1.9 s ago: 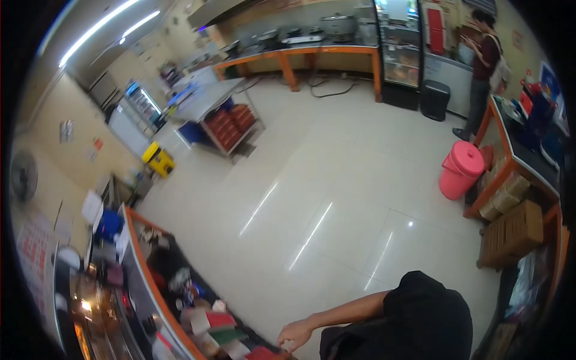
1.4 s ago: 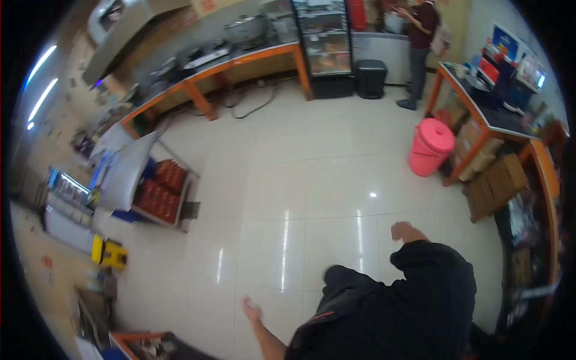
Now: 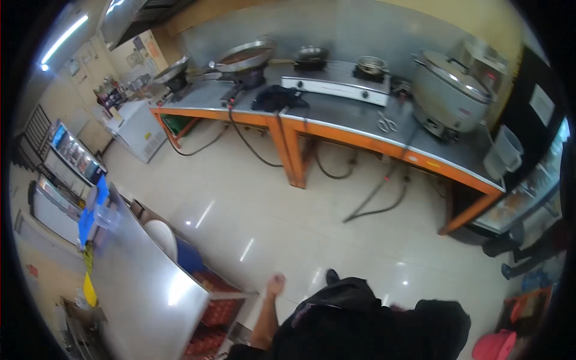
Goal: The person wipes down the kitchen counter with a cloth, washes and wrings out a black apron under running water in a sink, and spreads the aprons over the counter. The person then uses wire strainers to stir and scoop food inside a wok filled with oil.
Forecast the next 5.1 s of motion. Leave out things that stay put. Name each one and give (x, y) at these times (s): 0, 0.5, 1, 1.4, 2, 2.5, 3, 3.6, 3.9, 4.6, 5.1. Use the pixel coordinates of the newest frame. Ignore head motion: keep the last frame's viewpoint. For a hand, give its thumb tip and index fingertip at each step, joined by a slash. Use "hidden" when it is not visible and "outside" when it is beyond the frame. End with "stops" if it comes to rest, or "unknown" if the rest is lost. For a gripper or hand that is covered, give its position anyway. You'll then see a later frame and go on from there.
blue-green wiping cloth: hidden hidden (175, 98) (175, 98) (175, 98) (175, 98) (175, 98) (175, 98) (178, 94) (212, 89) (187, 102)
left hand: (282, 277)/(282, 276) (238, 239)/(237, 244) (196, 158)/(196, 159) (183, 164)/(184, 166) (174, 149)/(175, 150) (174, 158)/(175, 160) (174, 160)/(175, 161) (167, 116)/(167, 119) (171, 82)/(171, 82) (180, 83)/(182, 81) (183, 87)/(183, 87)
right hand: (381, 307)/(387, 305) (267, 98)/(275, 90) (257, 100)/(266, 89) (221, 100)/(222, 104) (225, 103)/(223, 106) (225, 104)/(224, 106) (225, 104)/(222, 106) (184, 96)/(185, 96) (168, 95)/(172, 93) (204, 86)/(208, 84) (184, 98)/(185, 96)

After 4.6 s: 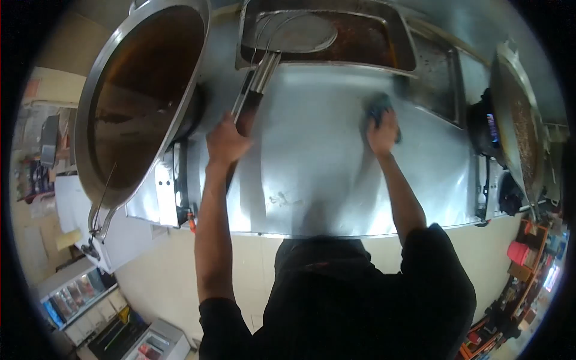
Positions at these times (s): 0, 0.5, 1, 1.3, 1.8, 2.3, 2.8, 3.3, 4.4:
blue-green wiping cloth: (380, 117) (332, 191) (369, 147) (353, 113) (343, 158) (366, 219) (312, 135) (316, 98) (348, 231)
pair of long-handled wire strainers: (259, 85) (280, 91) (297, 64) (328, 66) (340, 72) (351, 70) (380, 62) (367, 100) (367, 100)
left hand: (246, 137)/(232, 117) (281, 148)/(272, 144) (318, 91)/(312, 93) (345, 96)/(335, 106) (343, 91)/(337, 104) (358, 93)/(348, 101) (402, 86)/(393, 95) (235, 60)/(257, 52) (160, 281)/(167, 270)
right hand: (372, 122)/(382, 113) (344, 201)/(340, 196) (395, 151)/(390, 137) (374, 110)/(366, 102) (362, 147)/(347, 143) (386, 211)/(379, 210) (331, 149)/(331, 139) (302, 99)/(304, 85) (325, 251)/(329, 242)

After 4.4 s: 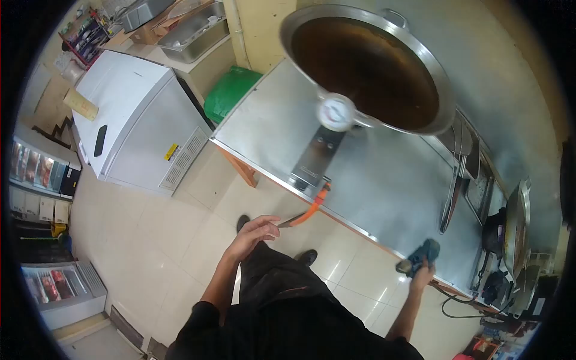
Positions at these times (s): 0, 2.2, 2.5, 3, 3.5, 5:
blue-green wiping cloth: (420, 257) (236, 120) stops
navy apron with white logos: (495, 287) (495, 287) (495, 287) (495, 287) (495, 287) (509, 286)
left hand: (268, 227)/(278, 220) (171, 130)/(178, 132) (165, 186)/(177, 167) (288, 324)/(324, 299) (441, 294)/(450, 286) (506, 285)/(505, 284)
right hand: (423, 257)/(425, 253) (193, 115)/(215, 105) (194, 200)/(212, 196) (302, 312)/(312, 285) outside/(397, 358) (525, 291)/(526, 289)

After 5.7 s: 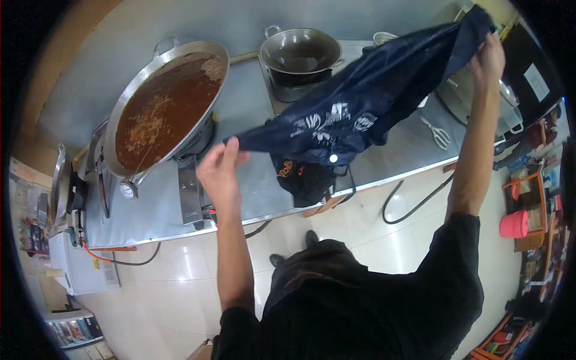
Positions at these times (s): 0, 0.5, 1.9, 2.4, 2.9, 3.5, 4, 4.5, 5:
navy apron with white logos: (356, 108) (450, 87) (88, 272) (53, 256) (104, 231) (97, 214) (96, 215) (93, 212) (102, 215)
pair of long-handled wire strainers: (99, 175) (99, 175) (99, 175) (99, 175) (99, 175) (94, 172) (90, 157) (104, 144) (108, 151)
left hand: (234, 141)/(236, 142) (404, 180)/(379, 95) (58, 276)/(56, 273) (47, 257)/(44, 255) (114, 260)/(110, 257) (92, 255)/(90, 255) (92, 244)/(88, 243) (85, 237)/(82, 236) (88, 239)/(85, 236)

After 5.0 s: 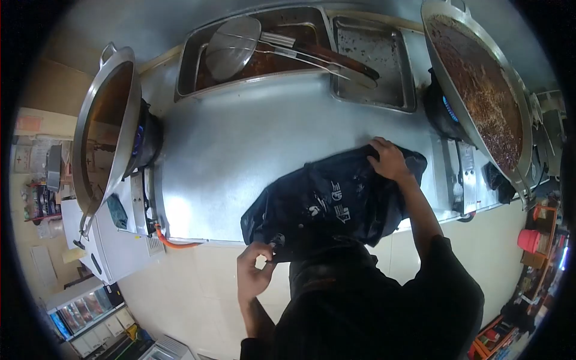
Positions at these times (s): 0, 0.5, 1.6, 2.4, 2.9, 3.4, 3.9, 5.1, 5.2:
navy apron with white logos: (331, 202) (321, 214) (283, 247) (294, 220) (302, 215) (310, 202) (296, 215) stops
left hand: (275, 261)/(270, 258) (246, 216)/(244, 211) (195, 198)/(189, 185) (205, 171)/(203, 162) (229, 184)/(230, 180) (249, 189)/(235, 172) (214, 237)/(208, 237) (246, 309)/(242, 304) (229, 307)/(227, 302)
right hand: (370, 154)/(372, 140) (382, 164)/(394, 158) (418, 192)/(430, 173) (375, 184)/(381, 175) (377, 152)/(382, 147) (380, 181)/(395, 166) (410, 215)/(424, 211) (289, 290)/(292, 288) (248, 293)/(247, 291)

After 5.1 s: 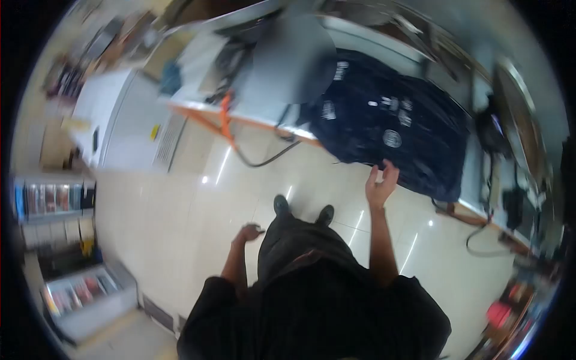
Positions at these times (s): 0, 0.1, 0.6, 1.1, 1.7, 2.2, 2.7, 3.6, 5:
blue-green wiping cloth: (170, 78) (170, 78) (170, 78) (158, 73) (107, 112) (114, 71) (100, 92) hidden hidden
left hand: (265, 229)/(259, 225) (249, 218)/(244, 215) (151, 152)/(153, 149) (142, 111)/(142, 107) (110, 112)/(106, 107) (113, 68)/(117, 67) (118, 121)/(122, 112) (275, 209)/(287, 195) (469, 104)/(470, 104)
right hand: (376, 169)/(383, 163) (342, 150)/(344, 145) (154, 123)/(154, 115) (156, 83)/(156, 79) (127, 101)/(133, 97) (129, 108)/(134, 108) (163, 176)/(170, 176) (239, 291)/(238, 294) (496, 238)/(493, 239)

